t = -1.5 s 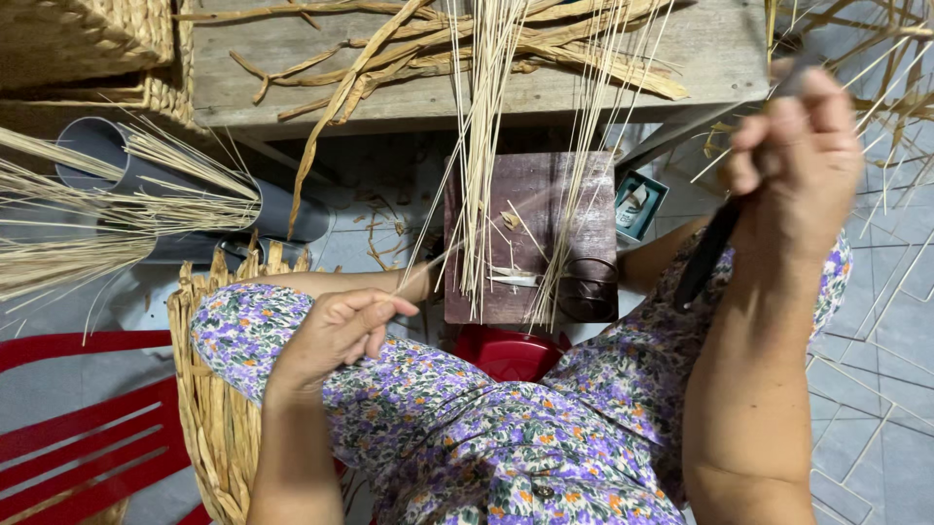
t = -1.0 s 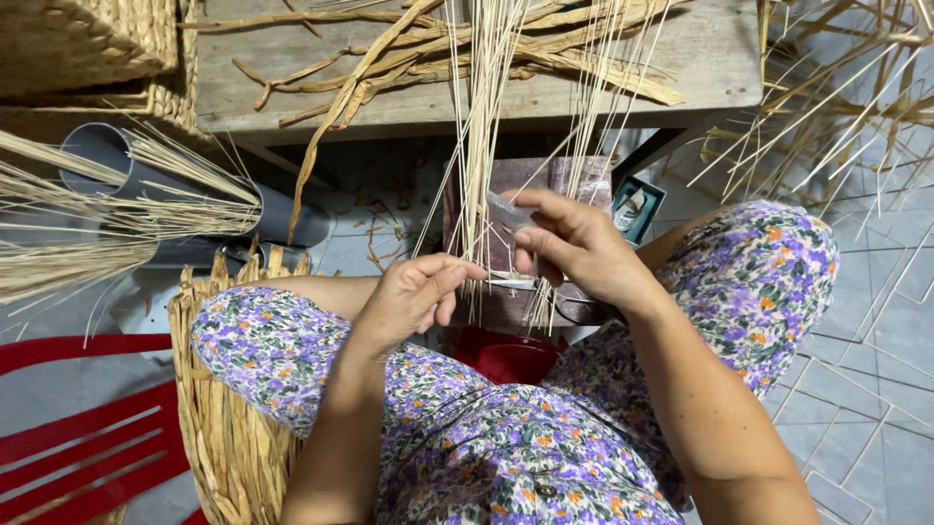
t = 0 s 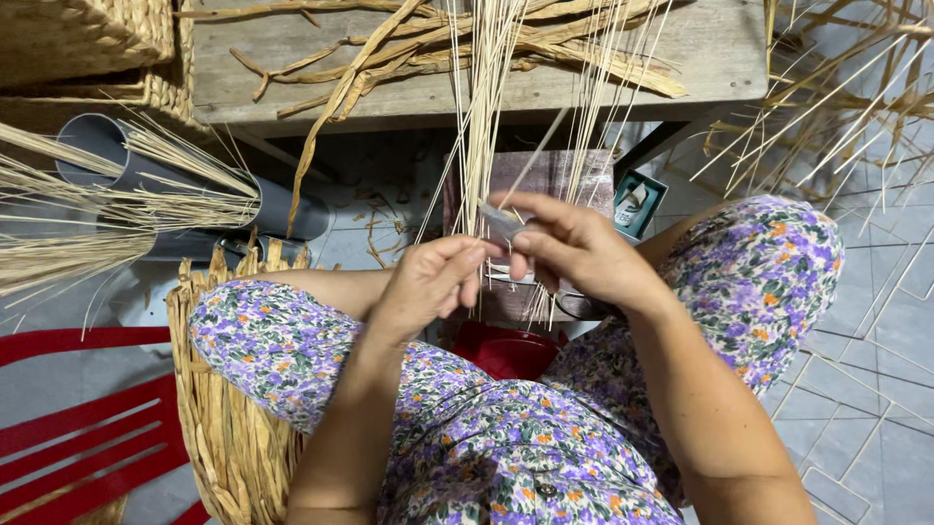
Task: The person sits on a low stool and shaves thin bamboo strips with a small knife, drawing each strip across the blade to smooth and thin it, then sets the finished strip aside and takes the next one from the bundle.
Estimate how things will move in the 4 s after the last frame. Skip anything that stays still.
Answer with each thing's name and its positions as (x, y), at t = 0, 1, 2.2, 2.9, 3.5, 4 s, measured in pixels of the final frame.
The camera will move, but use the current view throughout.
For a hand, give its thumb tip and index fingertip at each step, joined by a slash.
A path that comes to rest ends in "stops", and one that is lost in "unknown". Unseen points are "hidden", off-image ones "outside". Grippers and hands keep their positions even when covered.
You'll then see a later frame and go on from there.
small knife with black handle: (525, 242) (632, 201) (558, 223) (632, 192) (606, 201) (558, 222)
thin bamboo strip: (533, 160) (558, 152) (562, 166) (595, 163) (587, 163) (565, 159)
left hand: (479, 251)/(498, 256) (478, 265)/(499, 270) (502, 253)/(521, 245) (488, 264)/(507, 262) (488, 261)/(508, 259) (485, 257)/(503, 254)
right hand: (524, 232)/(502, 200) (619, 176)/(611, 133) (554, 214)/(535, 188) (610, 159)/(596, 139) (591, 179)/(573, 154) (550, 209)/(532, 193)

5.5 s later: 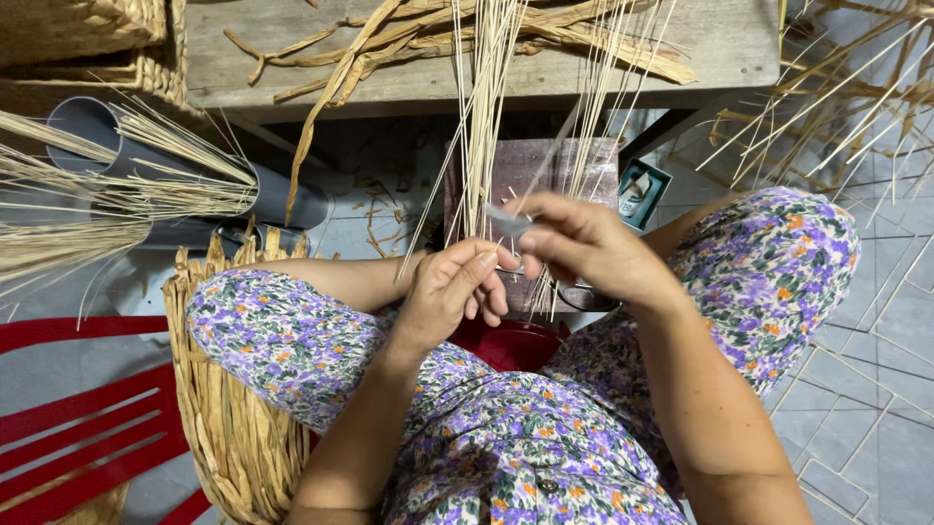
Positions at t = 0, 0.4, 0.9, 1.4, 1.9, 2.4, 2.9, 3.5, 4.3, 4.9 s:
small knife with black handle: (531, 239) (604, 188) (598, 190) (600, 193) (599, 195) (588, 198) (584, 200) (558, 219) (528, 227) (590, 197)
thin bamboo strip: (555, 149) (575, 164) (575, 161) (549, 141) hidden hidden hidden hidden hidden hidden
thin bamboo strip: hidden hidden hidden hidden hidden (456, 94) (456, 95) (442, 173) (538, 163) (571, 169)
left hand: (487, 254)/(510, 269) (476, 277)/(498, 291) (478, 274)/(500, 285) (494, 258)/(506, 257) (496, 267)/(493, 250) (467, 166)/(458, 171) (471, 155)/(459, 164) (443, 215)/(449, 213) (462, 285)/(474, 273) (449, 278)/(466, 276)
right hand: (531, 232)/(509, 213) (591, 174)/(572, 149) (584, 175)/(569, 156) (587, 174)/(581, 129) (588, 176)/(577, 137) (578, 181)/(562, 157) (574, 186)/(559, 161) (545, 209)/(526, 186) (519, 219)/(503, 205) (580, 181)/(566, 166)

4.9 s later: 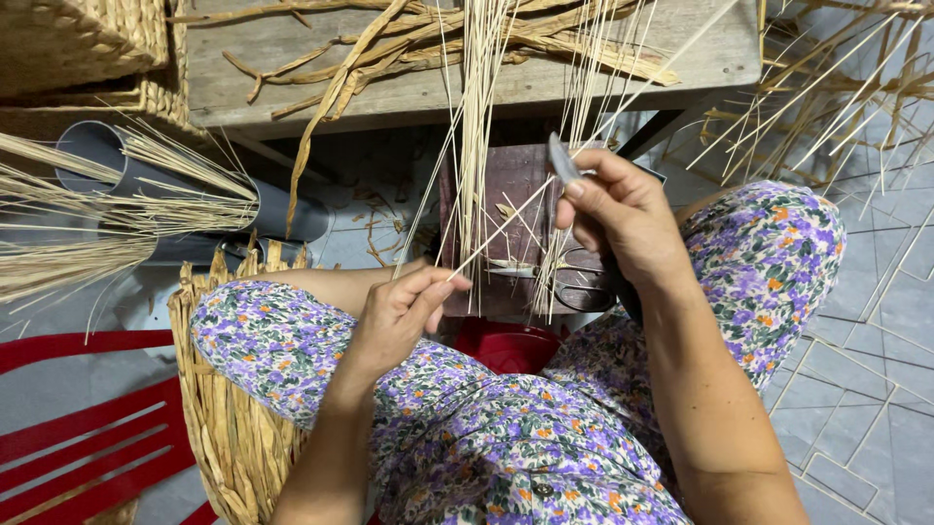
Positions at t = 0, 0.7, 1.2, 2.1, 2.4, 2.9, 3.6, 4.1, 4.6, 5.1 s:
small knife with black handle: (581, 198) (510, 192) (472, 189) (478, 185) (478, 187) (479, 191) (527, 213) (531, 225) (660, 203) (614, 235)
thin bamboo strip: (562, 172) (517, 115) (520, 120) (527, 122) (525, 126) (526, 130) (538, 139) (547, 147) (546, 175) (577, 176)
left hand: (447, 284)/(464, 281) (538, 197)/(511, 192) (559, 209)/(530, 200) (565, 212)/(530, 204) (562, 215)/(524, 203) (563, 227)/(524, 212) (478, 222)/(472, 197) (479, 242)/(492, 240) (444, 277)/(458, 271) (466, 267)/(477, 253)
right hand: (570, 183)/(556, 169) (496, 228)/(498, 227) (498, 226)/(503, 228) (498, 220)/(503, 221) (494, 227)/(493, 213) (493, 228)/(491, 221) (516, 203)/(503, 190) (522, 213)/(505, 193) (666, 137)/(657, 114) (596, 189)/(590, 137)

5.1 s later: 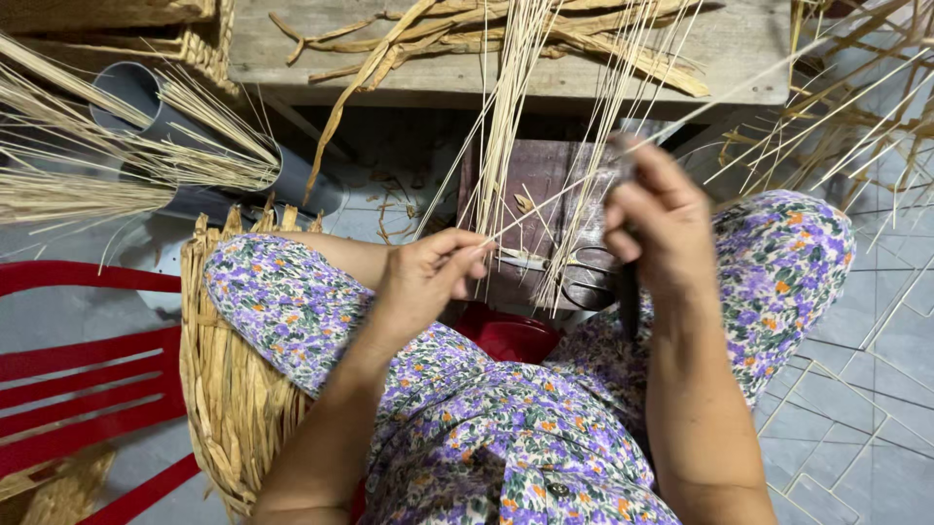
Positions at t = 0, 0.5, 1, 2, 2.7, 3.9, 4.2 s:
small knife with black handle: (628, 233) (735, 222) (653, 236) (561, 304) (644, 239) (614, 306) (556, 310)
thin bamboo strip: (598, 172) (603, 176) (525, 191) (536, 234) (542, 256) (523, 274) (560, 266)
left hand: (478, 250)/(490, 238) (394, 254)/(402, 249) (330, 266)/(337, 247) (542, 234)/(550, 213) (507, 276)/(517, 271) (502, 287)/(504, 280) (527, 283)/(523, 279)
right hand: (615, 186)/(615, 136) (771, 149)/(783, 106) (662, 171)/(655, 135) (554, 312)/(538, 283) (647, 228)/(656, 165) (613, 287)/(610, 240) (555, 303)/(541, 263)

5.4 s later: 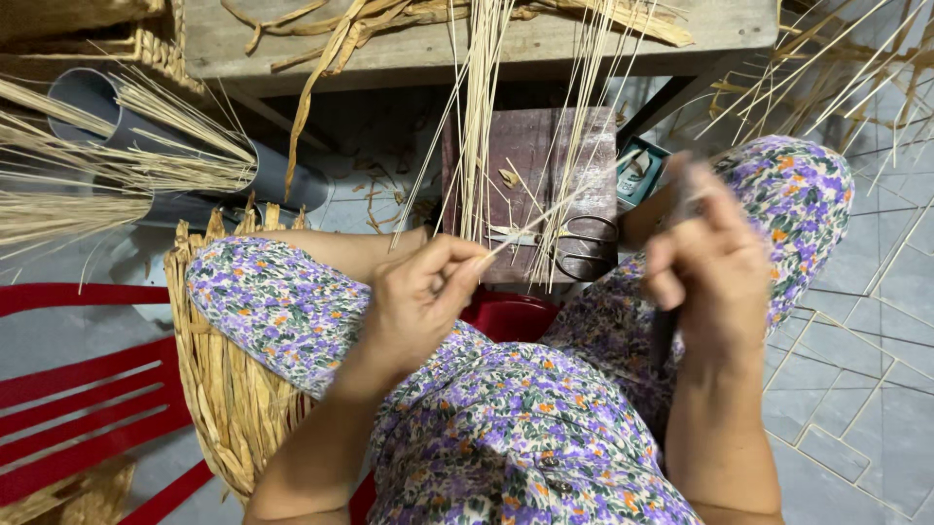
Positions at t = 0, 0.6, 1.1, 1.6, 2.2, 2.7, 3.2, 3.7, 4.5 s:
small knife with black handle: (674, 255) (543, 283) (663, 256) (579, 264) (570, 267) (561, 280) (542, 280) (631, 258) (593, 252)
thin bamboo strip: (504, 246) (562, 225) (530, 258) (586, 217) (593, 207) (603, 201) (603, 193) (598, 179) (612, 191)
left hand: (481, 259)/(486, 256) (505, 262)/(501, 266) (482, 280)/(481, 278) (501, 271)/(512, 263) (491, 275)/(491, 272) (502, 266)/(505, 265) (495, 274)/(496, 273) (480, 270)/(490, 273) (477, 285)/(480, 290)
right hand: (679, 226)/(681, 173) (541, 279)/(523, 243) (675, 206)/(672, 186) (579, 253)/(565, 224) (572, 254)/(557, 234) (568, 271)/(551, 229) (539, 274)/(520, 248) (622, 233)/(615, 183) (594, 233)/(582, 216)

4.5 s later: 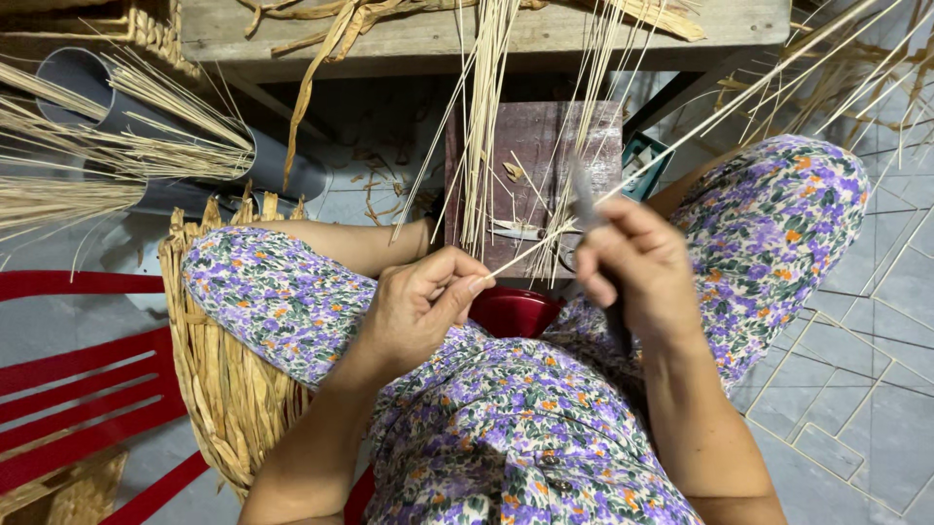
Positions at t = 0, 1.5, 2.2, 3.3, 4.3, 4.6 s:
small knife with black handle: (598, 248) (566, 259) (534, 275) (531, 272) (516, 279) (558, 245)
thin bamboo strip: (620, 187) (605, 177) (599, 176) (585, 164) (583, 163) (593, 165)
left hand: (481, 280)/(484, 285) (497, 260)/(508, 254) (487, 268)/(489, 270) (486, 267)/(489, 268) (483, 263)/(486, 268) (476, 271)/(482, 271)
right hand: (600, 229)/(588, 212) (571, 257)/(555, 213) (533, 269)/(513, 241) (527, 269)/(505, 240) (511, 277)/(490, 243) (557, 237)/(538, 216)

